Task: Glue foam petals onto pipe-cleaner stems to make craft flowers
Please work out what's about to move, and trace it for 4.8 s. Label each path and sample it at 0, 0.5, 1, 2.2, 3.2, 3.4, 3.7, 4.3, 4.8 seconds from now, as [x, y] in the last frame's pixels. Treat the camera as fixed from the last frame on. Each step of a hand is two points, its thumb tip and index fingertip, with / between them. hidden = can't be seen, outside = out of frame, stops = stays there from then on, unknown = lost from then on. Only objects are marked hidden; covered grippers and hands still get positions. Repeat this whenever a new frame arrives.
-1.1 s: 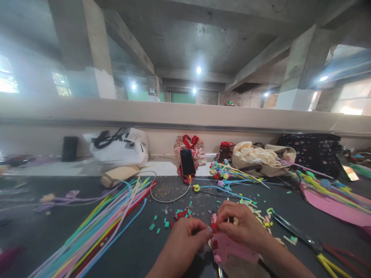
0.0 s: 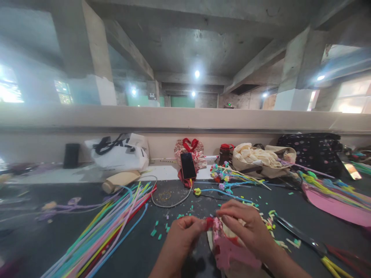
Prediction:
blue pipe-cleaner stem with red flower head: [208, 224] [207, 226] [211, 228] [217, 228] [218, 229] [213, 223] [194, 232] [206, 238] [207, 239]
left hand: [208, 220]/[203, 235] [206, 223]/[200, 239] [208, 225]/[202, 245] [217, 237]/[218, 240] [217, 240]/[218, 242] [211, 228]/[209, 232] [199, 212]/[200, 222] [211, 225]/[211, 235] [211, 224]/[202, 213]
right hand: [224, 220]/[216, 222] [220, 234]/[212, 216] [219, 236]/[211, 226] [223, 241]/[216, 227] [219, 246]/[213, 233] [218, 241]/[212, 229] [220, 213]/[227, 227] [215, 224]/[212, 229] [213, 231]/[209, 230]

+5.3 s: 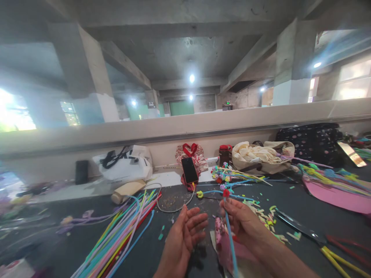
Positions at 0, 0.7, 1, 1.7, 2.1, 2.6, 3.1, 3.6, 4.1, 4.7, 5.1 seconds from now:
blue pipe-cleaner stem with red flower head: [230, 236] [206, 231] [206, 232] [208, 231] [208, 237] [208, 237] [208, 228] [207, 228] [209, 228] [210, 229] [212, 224]
left hand: [191, 209]/[197, 212] [210, 240]/[208, 219] [210, 241]/[210, 230] [212, 252]/[211, 216] [215, 250]/[215, 235] [214, 248]/[215, 236] [210, 233]/[208, 217] [212, 234]/[212, 225] [214, 242]/[210, 213] [215, 241]/[217, 228] [218, 242]/[217, 224]
right hand: [223, 205]/[221, 208] [210, 238]/[212, 245] [211, 240]/[212, 248] [213, 242]/[214, 248] [212, 253]/[215, 259] [213, 250]/[215, 257] [212, 238]/[214, 241] [211, 238]/[215, 244] [213, 237]/[215, 242] [213, 241]/[216, 246] [215, 231]/[218, 240]

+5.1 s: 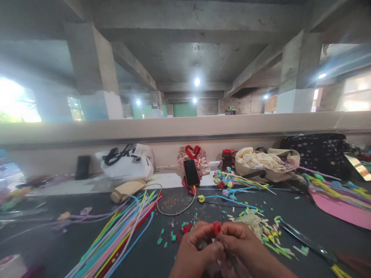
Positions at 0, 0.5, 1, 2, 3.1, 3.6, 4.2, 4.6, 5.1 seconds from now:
blue pipe-cleaner stem with red flower head: [217, 231] [215, 229] [213, 231] [191, 242] [175, 265] [174, 263] [178, 265] [186, 264] [190, 262]
left hand: [223, 252]/[222, 232] [219, 239]/[220, 230] [217, 236]/[218, 235] [192, 219]/[191, 224] [183, 229]/[183, 228] [184, 227]/[184, 228] [189, 229]/[187, 235] [195, 235]/[194, 241] [197, 236]/[194, 237]
right hand: [220, 239]/[222, 249] [218, 232]/[220, 248] [218, 230]/[221, 251] [202, 223]/[204, 230] [201, 236]/[193, 227] [203, 233]/[207, 238] [199, 253]/[196, 258] [199, 235]/[198, 243] [195, 238]/[198, 243]

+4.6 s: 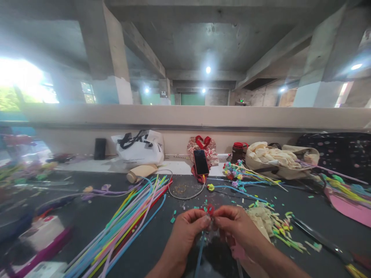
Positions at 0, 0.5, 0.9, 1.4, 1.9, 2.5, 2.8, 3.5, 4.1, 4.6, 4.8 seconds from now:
blue pipe-cleaner stem with red flower head: [202, 242] [205, 241] [199, 240] [202, 239] [205, 240] [213, 240] [211, 241] [212, 254] [196, 256] [189, 251] [196, 248]
left hand: [211, 218]/[209, 223] [212, 219]/[208, 220] [205, 212]/[203, 215] [207, 219]/[204, 220] [213, 223]/[207, 226] [218, 224]/[214, 233] [214, 219]/[213, 231] [215, 224]/[213, 234] [204, 215]/[201, 221] [198, 210]/[196, 214] [202, 213]/[201, 221]
right hand: [213, 219]/[212, 225] [210, 221]/[211, 226] [221, 211]/[225, 215] [217, 223]/[216, 225] [210, 219]/[214, 224] [213, 218]/[215, 224] [213, 217]/[217, 224] [213, 219]/[216, 225] [216, 214]/[217, 219] [215, 219]/[222, 231] [213, 227]/[211, 230]

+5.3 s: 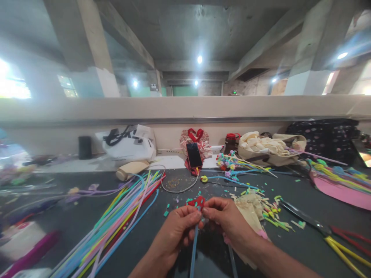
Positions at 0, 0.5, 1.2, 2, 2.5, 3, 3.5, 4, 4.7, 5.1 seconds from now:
blue pipe-cleaner stem with red flower head: [195, 239] [196, 237] [201, 231] [222, 226] [220, 226] [221, 227] [220, 227] [220, 227] [218, 227] [221, 228]
beige cloth scrap: [248, 220] [248, 220] [248, 220] [248, 220] [256, 225] [255, 224] [242, 225] [239, 224] [230, 218] [230, 218]
left hand: [203, 212]/[200, 221] [203, 213]/[199, 224] [207, 216]/[204, 225] [227, 207]/[224, 216] [224, 207]/[220, 216] [225, 208]/[222, 218] [223, 206]/[222, 218] [222, 206]/[222, 219] [222, 205]/[220, 214] [225, 207]/[224, 219]
right hand: [202, 211]/[204, 214] [202, 213]/[205, 216] [206, 208]/[206, 215] [263, 206]/[254, 204] [239, 199]/[228, 196] [233, 190]/[229, 189] [221, 201]/[217, 201] [222, 197]/[216, 197] [284, 194]/[292, 211] [289, 224]/[283, 226]

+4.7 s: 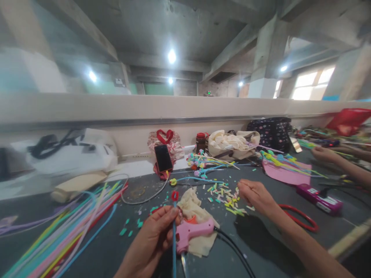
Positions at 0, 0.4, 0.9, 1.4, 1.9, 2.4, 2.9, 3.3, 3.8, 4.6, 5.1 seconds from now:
blue pipe-cleaner stem with red flower head: [174, 236] [179, 235] [166, 238] [162, 245] [164, 241] [166, 248] [182, 241] [180, 236] [174, 236] [176, 239] [179, 240]
pink hot glue gun: [189, 231] [189, 231] [189, 231] [187, 233] [191, 223] [202, 196] [206, 187] [214, 174] [213, 223] [200, 226] [203, 225]
left hand: [181, 210]/[179, 220] [184, 212]/[183, 225] [170, 206]/[168, 212] [172, 209]/[171, 219] [170, 209]/[170, 214] [173, 212]/[172, 218] [185, 215]/[182, 220] [185, 216]/[181, 223] [176, 209]/[174, 215] [179, 208]/[176, 216] [182, 210]/[179, 218]
right hand: [239, 187]/[245, 201] [245, 211]/[241, 214] [190, 250]/[198, 249] [203, 235]/[200, 232] [205, 228]/[203, 227] [212, 207]/[206, 202] [215, 197]/[210, 194] [223, 184]/[218, 180] [234, 232]/[224, 226] [217, 229]/[209, 227] [254, 198]/[249, 199]

